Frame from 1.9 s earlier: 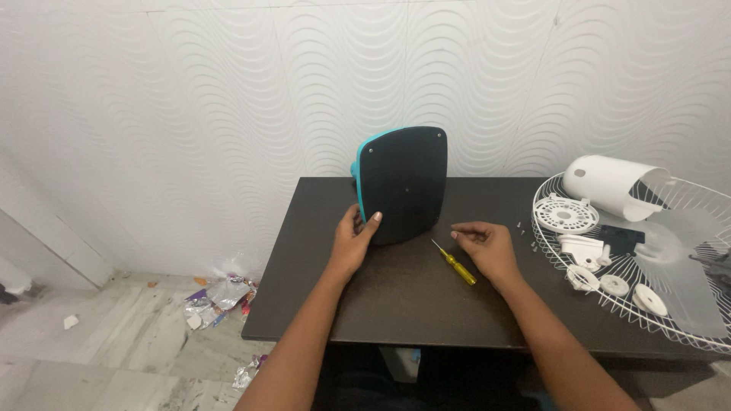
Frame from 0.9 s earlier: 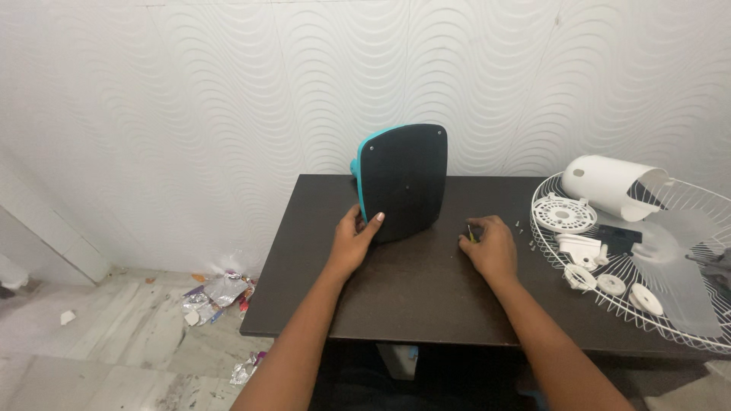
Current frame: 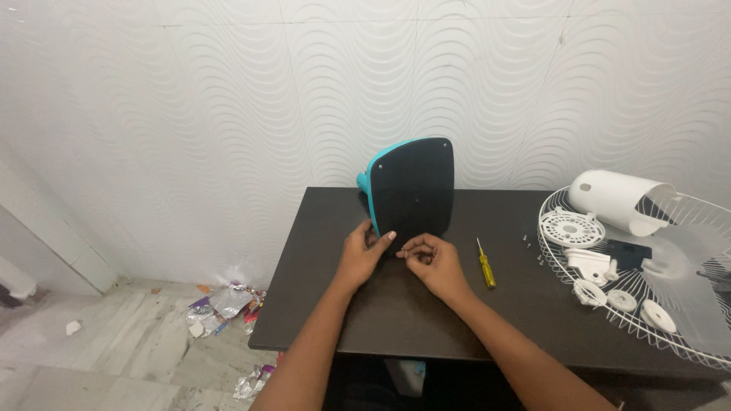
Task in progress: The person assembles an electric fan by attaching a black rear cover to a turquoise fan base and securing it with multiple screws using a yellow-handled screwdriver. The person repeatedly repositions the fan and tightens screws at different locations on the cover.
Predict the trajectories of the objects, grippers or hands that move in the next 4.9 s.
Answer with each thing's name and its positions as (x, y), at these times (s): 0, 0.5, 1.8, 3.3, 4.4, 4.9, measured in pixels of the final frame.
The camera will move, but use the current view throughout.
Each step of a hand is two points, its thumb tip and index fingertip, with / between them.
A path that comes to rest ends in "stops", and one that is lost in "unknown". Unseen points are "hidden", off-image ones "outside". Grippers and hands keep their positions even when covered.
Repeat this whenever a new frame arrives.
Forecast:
yellow-handled screwdriver: (485, 266) (485, 266) (485, 266) (444, 261) (422, 261) (423, 261)
right hand: (408, 255)/(405, 250) (407, 260)/(403, 253) (402, 260)/(404, 258) (443, 264)/(445, 254) (415, 264)/(413, 255) (413, 264)/(412, 254)

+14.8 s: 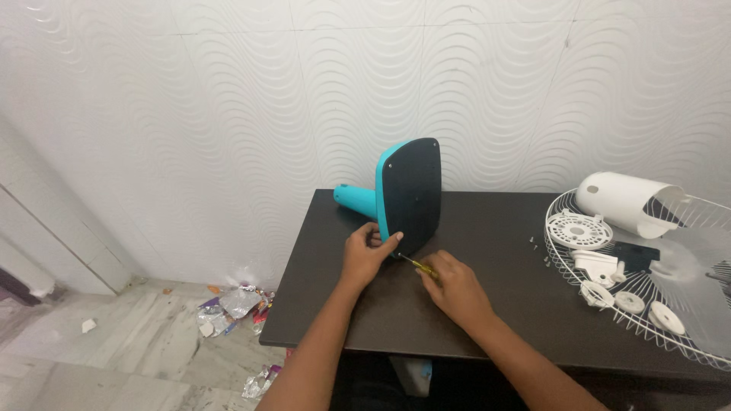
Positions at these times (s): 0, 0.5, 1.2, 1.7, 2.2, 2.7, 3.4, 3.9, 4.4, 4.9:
turquoise fan base with black cover: (409, 195) (404, 201) (404, 202) (406, 201) (402, 198) (399, 200) (397, 198) (401, 210) (403, 205) (423, 205)
yellow-handled screwdriver: (423, 268) (422, 273) (427, 272) (455, 267) (457, 275) (457, 275) (449, 261) (468, 256) (487, 252) (485, 252)
small metal screw: (401, 255) (400, 261) (402, 262) (414, 187) stops
small metal screw: (531, 240) (531, 240) (531, 240) (531, 240) hidden hidden (430, 272) (468, 254) (461, 265) (437, 268)
left hand: (401, 235)/(389, 235) (402, 245)/(391, 235) (402, 246)/(390, 235) (401, 242)/(386, 240) (389, 228)/(377, 231) (390, 228)/(375, 232) (401, 247)/(372, 216) (377, 221)/(353, 205) (392, 232)/(367, 225) (415, 245)/(394, 225)
right hand: (420, 273)/(424, 266) (415, 279)/(418, 269) (416, 270)/(422, 266) (450, 275)/(456, 261) (539, 233)/(539, 228) (541, 238)/(538, 238) (437, 276)/(433, 273) (470, 256)/(470, 251) (460, 269)/(465, 263) (439, 269)/(440, 264)

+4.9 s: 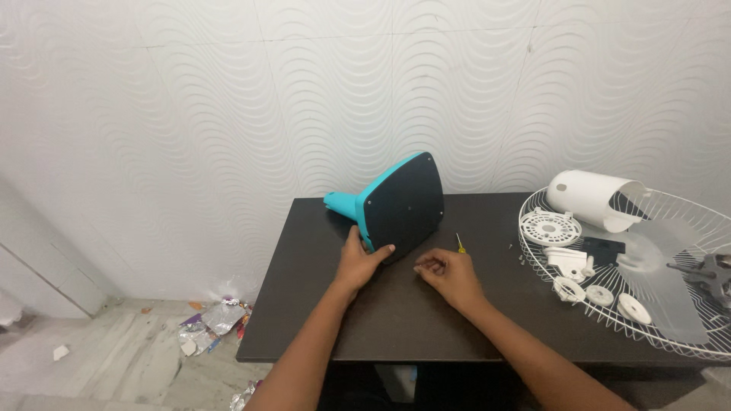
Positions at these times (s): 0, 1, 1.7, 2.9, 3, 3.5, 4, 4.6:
turquoise fan base with black cover: (400, 207) (426, 206) (425, 206) (407, 199) stops
yellow-handled screwdriver: (463, 252) (463, 252) (463, 252) (457, 251) (443, 248) (430, 252) (427, 255) (425, 261)
small metal screw: (416, 268) (412, 258) (410, 260) (398, 252) stops
left hand: (393, 247)/(372, 228) (407, 241)/(396, 235) (409, 245)/(396, 238) (397, 238)/(381, 233) stops
right hand: (418, 269)/(419, 264) (416, 262)/(413, 256) (415, 264)/(413, 257) (459, 261)/(467, 253) (451, 257)/(453, 248) (443, 255)/(440, 246) (438, 260)/(435, 253) (433, 268)/(436, 258)

